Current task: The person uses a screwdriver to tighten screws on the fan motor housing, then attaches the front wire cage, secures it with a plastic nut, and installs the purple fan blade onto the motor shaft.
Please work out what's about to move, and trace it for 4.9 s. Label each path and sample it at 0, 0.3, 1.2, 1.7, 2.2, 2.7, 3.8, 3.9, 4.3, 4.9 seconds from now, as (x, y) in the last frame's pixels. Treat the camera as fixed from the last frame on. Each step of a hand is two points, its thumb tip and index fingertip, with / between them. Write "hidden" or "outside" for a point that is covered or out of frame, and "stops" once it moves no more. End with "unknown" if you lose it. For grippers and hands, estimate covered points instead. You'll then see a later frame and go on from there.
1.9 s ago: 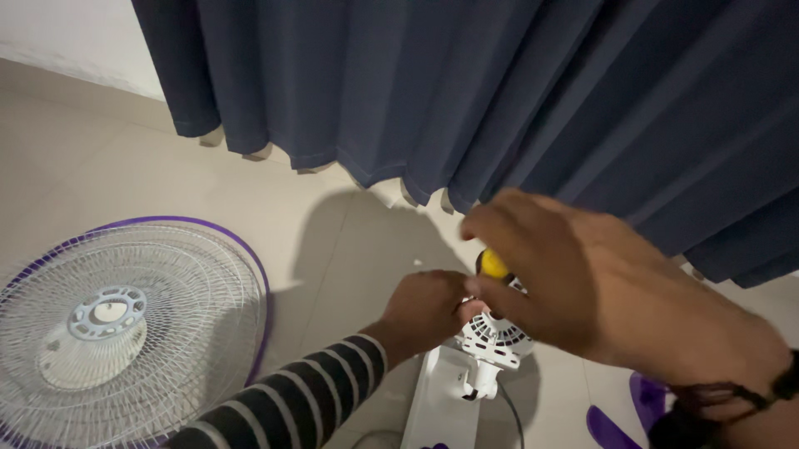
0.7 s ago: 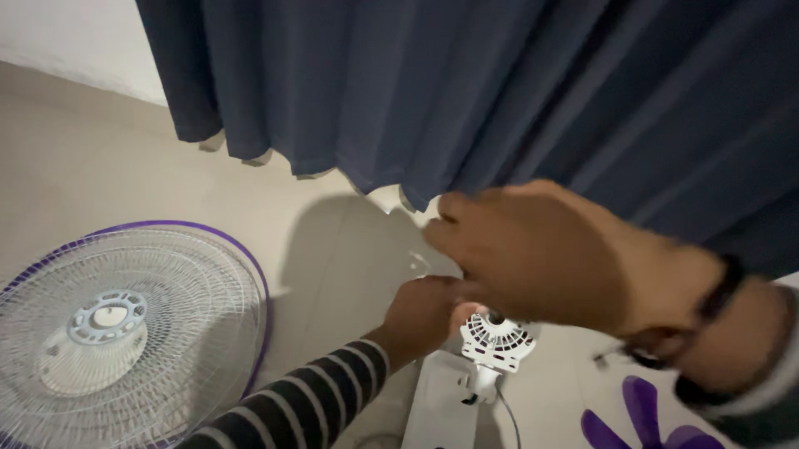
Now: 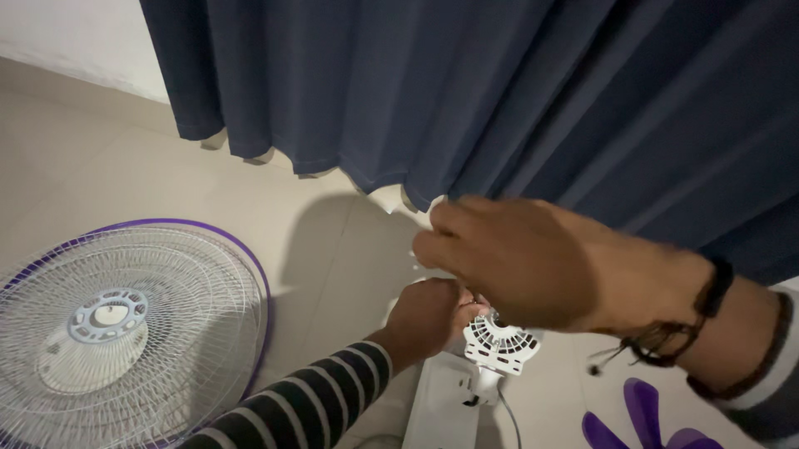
black and yellow screwdriver: hidden hidden hidden hidden hidden hidden (476, 278) (473, 280) (469, 269) (497, 256)
left hand: (484, 312)/(469, 316) (483, 317)/(471, 295) (525, 373)/(478, 311) (523, 371)/(484, 317) (522, 374)/(481, 321) (524, 374)/(483, 319) (521, 370)/(480, 314) (521, 369)/(471, 316) (522, 366)/(471, 319) (497, 373)/(477, 325)
right hand: (469, 289)/(433, 253) (458, 279)/(445, 250) (459, 283)/(451, 248) (461, 300)/(458, 247) (473, 305)/(452, 264) (461, 298)/(450, 257) (472, 291)/(451, 246) (489, 295)/(488, 264) (485, 283)/(499, 263) (485, 257)/(506, 241)

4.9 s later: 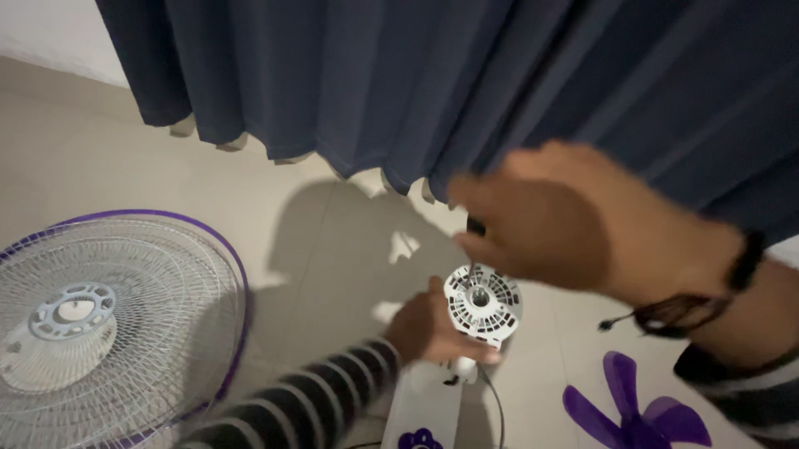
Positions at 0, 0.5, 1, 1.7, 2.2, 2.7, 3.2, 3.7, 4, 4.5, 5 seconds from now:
black and yellow screwdriver: (474, 237) (512, 180) (503, 165) (503, 163) (505, 164) (507, 164) (505, 173) (541, 199) (537, 229) (524, 253) (526, 255)
left hand: (481, 356)/(461, 309) (426, 235)/(433, 228) (422, 214)/(433, 227) (414, 211)/(436, 215) (429, 217)/(445, 217) (430, 220)/(444, 218) (450, 229)/(455, 226) (493, 250)/(502, 237) (513, 279)/(515, 267) (504, 298)/(507, 289) (507, 301)/(509, 293)
right hand: (462, 238)/(484, 222) (526, 164)/(569, 136) (522, 140)/(581, 124) (523, 138)/(584, 133) (521, 139)/(585, 134) (533, 147)/(588, 134) (518, 166)/(555, 131) (554, 173)/(603, 148) (533, 207)/(581, 183) (517, 236)/(559, 221) (518, 236)/(559, 219)

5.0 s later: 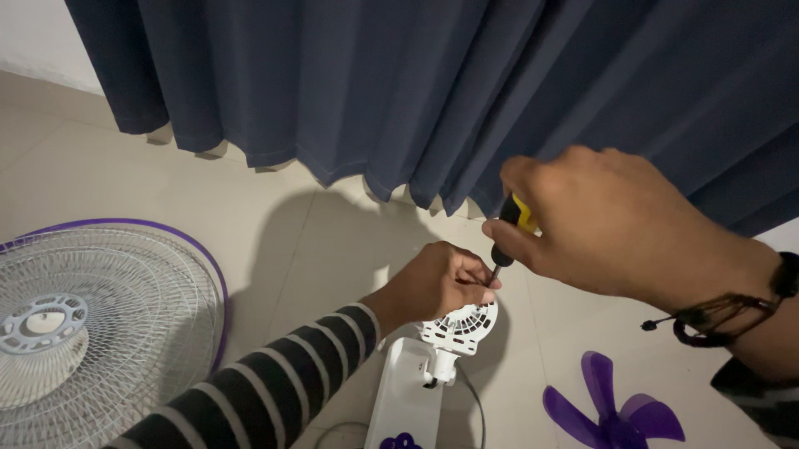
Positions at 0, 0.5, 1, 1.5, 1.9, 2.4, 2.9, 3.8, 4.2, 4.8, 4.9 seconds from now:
black and yellow screwdriver: (504, 249) (503, 249) (500, 251) (495, 253) (486, 254) (494, 265) (491, 263) (491, 265) (500, 269) (512, 274) (515, 275)
left hand: (491, 298)/(494, 291) (489, 296)/(491, 287) (490, 297)/(492, 289) (484, 305)/(481, 301) (482, 302)/(477, 303) (485, 302)/(474, 304) (484, 300)/(481, 301) (483, 296)/(485, 293) (488, 304)/(491, 299) stops
right hand: (495, 231)/(534, 215) (499, 230)/(541, 219) (491, 234)/(534, 217) (486, 255)/(488, 211) (478, 262)/(453, 237) (497, 264)/(533, 249) (500, 263)/(528, 237) (476, 279)/(474, 233) (486, 287)/(519, 255) (541, 272)/(504, 231) (547, 279)/(514, 251)

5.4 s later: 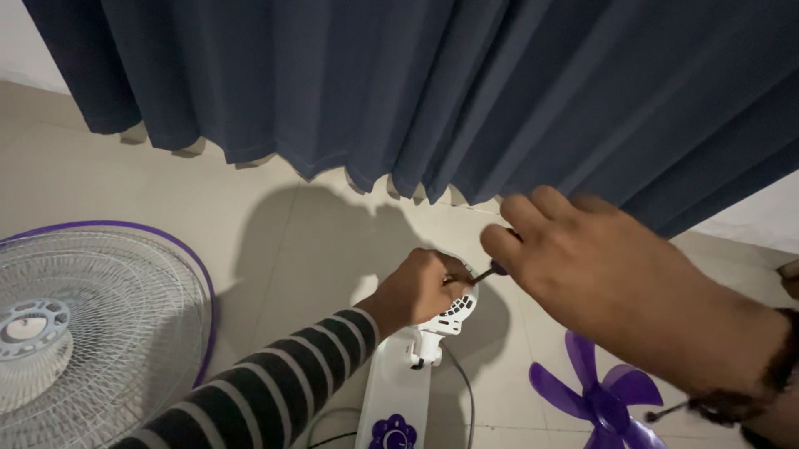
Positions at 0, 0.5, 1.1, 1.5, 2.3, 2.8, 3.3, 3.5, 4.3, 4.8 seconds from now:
black and yellow screwdriver: (499, 266) (493, 265) (487, 271) (482, 276) (464, 249) (523, 154) (535, 185) (533, 186) (485, 311) (502, 306)
white fan motor housing: (443, 296) (443, 296) (443, 296) (443, 296) (443, 296) (443, 296) (443, 296) (443, 296) (447, 299) (465, 301)
small white plastic knob pin: hidden hidden hidden hidden hidden (364, 345) hidden hidden hidden (436, 251)
left hand: (466, 286)/(470, 283) (463, 285)/(468, 285) (467, 287)/(469, 282) (471, 289)/(472, 287) (471, 292)/(470, 292) (387, 278)/(378, 275) (370, 339)/(372, 329) (372, 331)/(375, 324) (418, 271)/(439, 274) (422, 251)/(440, 253)
right hand: (542, 262)/(523, 246) (494, 280)/(531, 266) (513, 279)/(450, 255) (507, 272)/(475, 266) (431, 268)/(462, 252) (523, 97)/(538, 127) (539, 162)/(537, 172) (547, 157)/(535, 172) (471, 281)/(457, 293) (491, 255)/(477, 266)

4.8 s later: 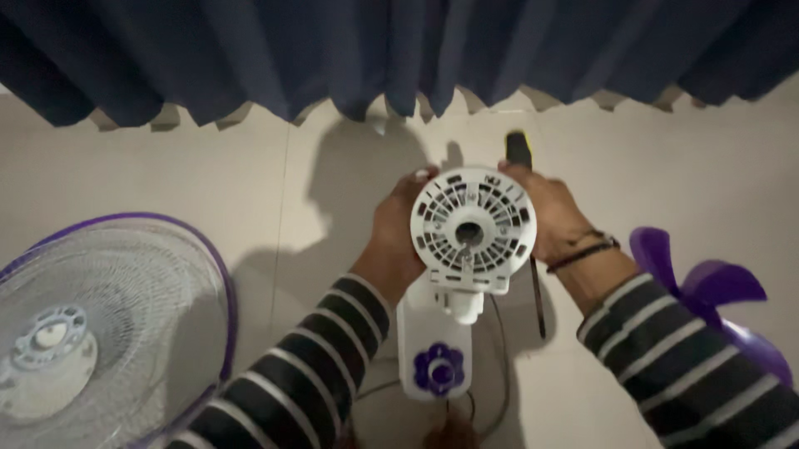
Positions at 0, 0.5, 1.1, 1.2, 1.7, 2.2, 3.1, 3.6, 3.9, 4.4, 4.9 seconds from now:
black and yellow screwdriver: (528, 224) (566, 263) (566, 244) (563, 234) (556, 229) (552, 230) (570, 221) (567, 230) (568, 219) (567, 218) (585, 231)
white fan motor housing: (473, 227) (509, 314) (515, 352) (515, 355) (505, 354) (498, 362) (491, 363) (487, 363) (485, 354) (485, 352) (486, 360)
small white plastic knob pin: (422, 175) (476, 217) (496, 236) (520, 247) (504, 233) (537, 249) (543, 269) (530, 256) (533, 252) (538, 251) (539, 249)
left hand: (416, 178)/(440, 175) (467, 205)/(480, 186) (509, 218)/(503, 215) (540, 226)/(513, 235) (515, 235)/(514, 209) (529, 247)/(547, 221) (539, 261)/(550, 245) (529, 249)/(533, 235) stops
right hand: (507, 165)/(492, 182) (552, 211)/(539, 230) (548, 235)/(527, 241) (543, 236)/(521, 237) (538, 237)/(520, 253) (534, 240)/(508, 248) (548, 227)/(531, 248) (543, 223)/(520, 245) (539, 220)/(519, 236) (540, 221)/(519, 235) (552, 216)/(536, 227)

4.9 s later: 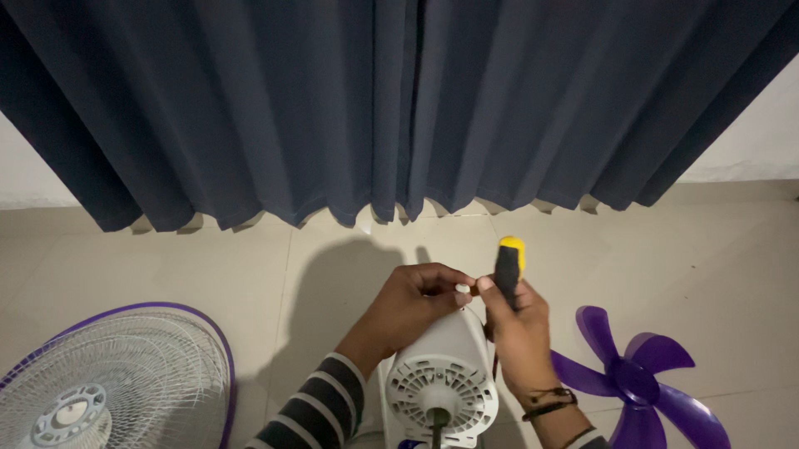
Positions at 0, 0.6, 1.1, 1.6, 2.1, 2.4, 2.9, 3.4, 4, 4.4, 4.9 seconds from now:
black and yellow screwdriver: (504, 287) (488, 279) (486, 288) (486, 288) (480, 290) (477, 292) (482, 290) (487, 285) (488, 289) (474, 293) (480, 296)
white fan motor housing: (442, 372) (445, 375) (444, 374) (444, 375) (447, 377) (446, 377) (446, 379) (446, 380) (448, 386) stops
small white plastic knob pin: (463, 291) (464, 304) (462, 306) (464, 306) (465, 308) (464, 308) (466, 308) (463, 294) (474, 310) (472, 315) (468, 315)
left hand: (467, 297)/(471, 288) (461, 303)/(458, 282) (454, 301)/(456, 287) (457, 294)/(459, 285) (454, 304)/(456, 288) (452, 305)/(457, 288) (464, 306)/(462, 295) (466, 309)/(463, 296) (473, 312)/(467, 297) (465, 316)/(469, 301) (461, 313)/(466, 300)
right hand: (481, 278)/(475, 287) (466, 295)/(483, 300) (471, 302)/(483, 304) (477, 302)/(485, 304) (483, 307)/(486, 297) (482, 310)/(485, 297) (476, 303)/(479, 296) (467, 296)/(473, 294) (473, 310)/(475, 301) (476, 313)/(480, 297) (479, 315)/(488, 306)

